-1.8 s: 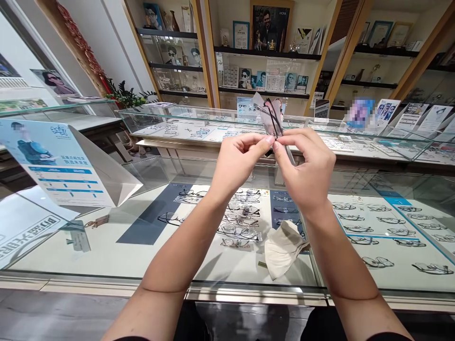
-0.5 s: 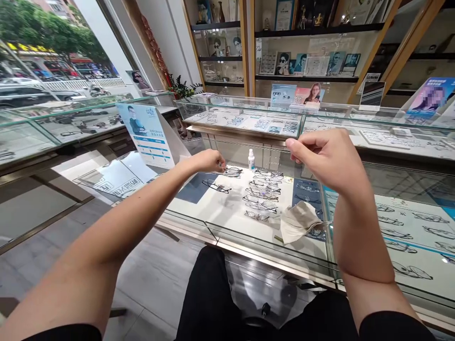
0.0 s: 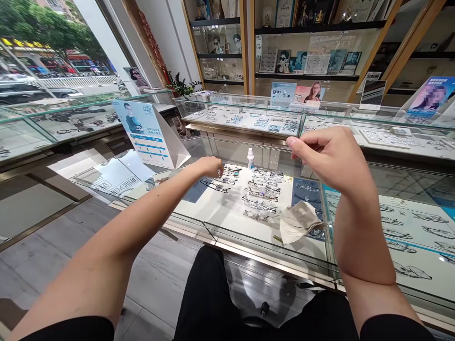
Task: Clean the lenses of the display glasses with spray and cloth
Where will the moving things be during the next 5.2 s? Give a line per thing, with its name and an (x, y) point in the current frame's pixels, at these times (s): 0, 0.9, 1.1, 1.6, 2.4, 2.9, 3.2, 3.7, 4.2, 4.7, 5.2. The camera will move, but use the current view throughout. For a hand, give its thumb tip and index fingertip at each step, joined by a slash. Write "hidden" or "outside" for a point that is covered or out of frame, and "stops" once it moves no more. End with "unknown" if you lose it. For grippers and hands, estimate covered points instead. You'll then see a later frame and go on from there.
thin metal-framed glasses: hidden hidden (245, 151) (292, 151) (288, 164) (292, 162) (293, 164) (294, 160) (297, 154) (298, 162) (294, 154)
left hand: (217, 178)/(221, 176) (219, 161)/(220, 160) (239, 155)/(236, 157) (293, 156)/(286, 160) (291, 166)/(286, 169) (296, 167)/(290, 168) (297, 167)/(292, 170) (290, 162)/(288, 166) (290, 161)/(286, 166) (297, 169)/(293, 173) (291, 161)/(287, 165)
right hand: (287, 139)/(296, 162) (292, 139)/(319, 166) (294, 141)/(316, 168) (302, 161)/(316, 172) (286, 171)/(292, 175) (290, 167)/(294, 170) (291, 166)/(298, 171) (300, 165)/(304, 168) (317, 157)/(317, 159) (297, 162)/(302, 156) (304, 163)/(310, 152)

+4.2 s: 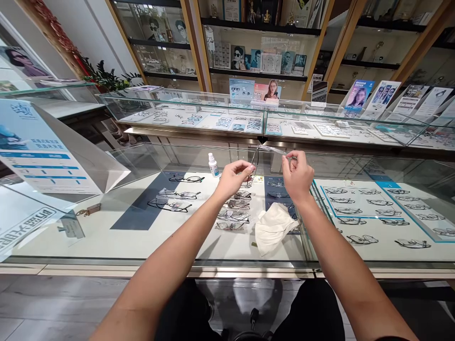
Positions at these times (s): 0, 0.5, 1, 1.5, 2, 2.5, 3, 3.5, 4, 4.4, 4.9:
thin metal-framed glasses: (263, 157) (265, 166) (260, 158) (237, 156) (246, 153) (260, 159) (262, 161) (264, 164) (270, 161) stops
left hand: (257, 166)/(254, 171) (265, 174)/(261, 177) (257, 166)/(254, 169) (243, 156)/(239, 158) (248, 159)/(244, 161) (258, 167)/(256, 169) (261, 171)/(259, 173) (260, 171)/(259, 172) (218, 157)/(205, 145) (218, 168)/(215, 159) unknown
right hand: (283, 158)/(283, 160) (264, 166)/(268, 158) (271, 165)/(276, 153) (270, 171)/(274, 166) (271, 167)/(274, 162) (264, 172)/(265, 162) (254, 179)/(255, 169) (252, 178)/(252, 175) (259, 173)/(255, 172) stops

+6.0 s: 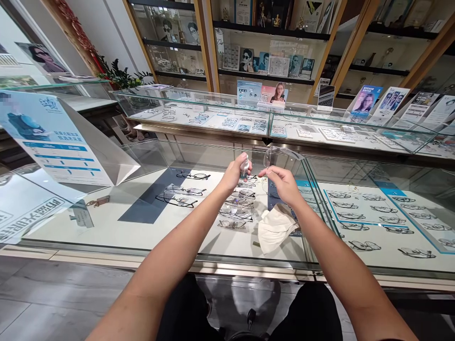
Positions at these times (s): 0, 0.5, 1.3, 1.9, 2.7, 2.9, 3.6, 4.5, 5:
thin metal-framed glasses: (268, 162) (262, 167) (275, 162) (275, 163) (274, 164) (274, 164) (292, 157) stops
small white spray bottle: (245, 165) (249, 170) (237, 156) (216, 156) (222, 156) (221, 158) (221, 162) stops
cream cleaning cloth: (275, 228) (275, 228) (275, 228) (275, 228) (275, 228) (275, 228) (275, 228) (277, 220) (278, 216)
left hand: (246, 149)/(250, 169) (253, 156)/(253, 172) (241, 151)/(242, 160) (222, 160)/(218, 156) (226, 156)/(225, 155) (226, 159)/(224, 155) (258, 171)/(252, 167) unknown
right hand: (265, 170)/(260, 178) (260, 174)/(254, 183) (273, 163)/(265, 167) (274, 162)/(266, 166) (273, 163)/(265, 167) (273, 164)/(265, 167) (292, 153)/(285, 155) stops

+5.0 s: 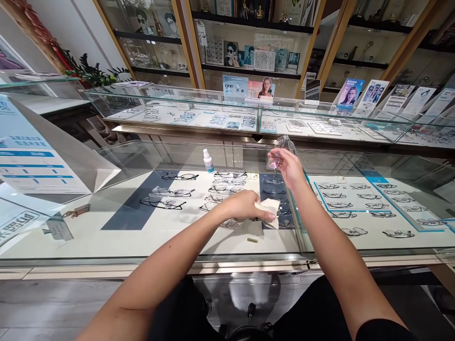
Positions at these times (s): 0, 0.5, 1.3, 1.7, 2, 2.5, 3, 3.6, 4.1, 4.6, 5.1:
thin metal-framed glasses: (279, 153) (281, 153) (269, 154) (262, 158) (265, 156) stops
cream cleaning cloth: (268, 211) (264, 186) (247, 173) (247, 172) (251, 172) (255, 176) (258, 181) (256, 176) (249, 179) (258, 181) (256, 181)
left hand: (275, 220)/(252, 212) (258, 165)/(261, 176) (249, 159)/(245, 159) (254, 166)/(251, 156) (253, 165)/(250, 156) (254, 164)/(257, 163) (261, 171)/(257, 161) (264, 172)/(265, 174) (261, 168)/(257, 176) (263, 171)/(265, 170) (266, 175)/(266, 169)
right hand: (277, 149)/(272, 152) (277, 149)/(273, 153) (268, 156)/(261, 162) (259, 162)/(253, 169) (261, 159)/(254, 164) (261, 159)/(255, 164) (261, 159)/(255, 163) (259, 161)/(253, 164) (256, 162)/(244, 162) (260, 161)/(257, 162) (261, 160)/(263, 164)

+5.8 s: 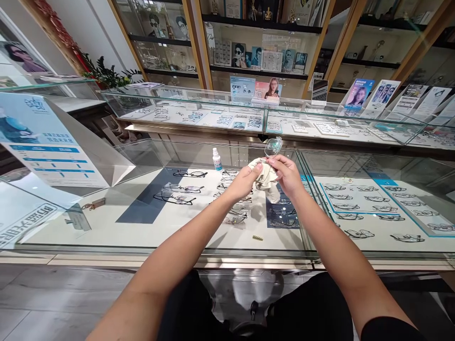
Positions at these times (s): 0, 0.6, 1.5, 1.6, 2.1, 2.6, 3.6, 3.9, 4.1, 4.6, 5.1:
thin metal-framed glasses: (272, 153) (271, 154) (262, 161) (260, 161) (260, 163) (258, 169) (258, 166) (260, 168) (257, 168) stops
cream cleaning cloth: (264, 178) (260, 177) (251, 162) (252, 162) (253, 165) (249, 165) (251, 171) (254, 167) (251, 170) (253, 170) (249, 171)
left hand: (266, 164)/(272, 165) (273, 171)/(272, 165) (247, 148)/(256, 159) (250, 150)/(258, 165) (261, 162)/(262, 159) (257, 156)/(253, 166) (254, 153)/(253, 164) (263, 164)/(258, 159) (261, 160)/(254, 163) (261, 162)/(256, 160) (252, 153)/(252, 165)
right hand: (268, 160)/(270, 164) (267, 160)/(265, 163) (260, 169)/(260, 173) (258, 171)/(259, 175) (261, 169)/(260, 173) (252, 175)/(251, 180) (258, 168)/(259, 176) (261, 166)/(262, 174) (256, 171)/(256, 177) (259, 168)/(258, 174) (255, 169)/(256, 177)

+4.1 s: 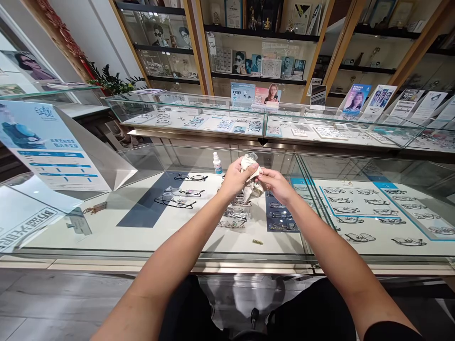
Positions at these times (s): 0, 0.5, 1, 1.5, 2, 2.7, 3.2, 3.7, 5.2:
thin metal-framed glasses: (257, 171) (258, 172) (255, 172) (254, 175) (278, 156) (290, 149) (280, 151) (258, 156) (263, 107)
cream cleaning cloth: (251, 173) (253, 174) (249, 175) (248, 173) (252, 169) (288, 216) (282, 218) stops
left hand: (260, 164)/(254, 167) (260, 166)/(255, 164) (251, 157)/(251, 168) (256, 159)/(252, 168) (248, 155)/(249, 154) (288, 228)/(299, 231) (289, 229)/(301, 221) (263, 171)/(250, 145) (260, 109)/(232, 93)
right hand: (256, 175)/(255, 181) (258, 172)/(258, 178) (255, 173)/(255, 180) (253, 176)/(254, 183) (280, 155)/(280, 161) (291, 148)/(291, 153) (282, 154)/(282, 158) (271, 162)/(271, 169) (284, 119)/(295, 97)

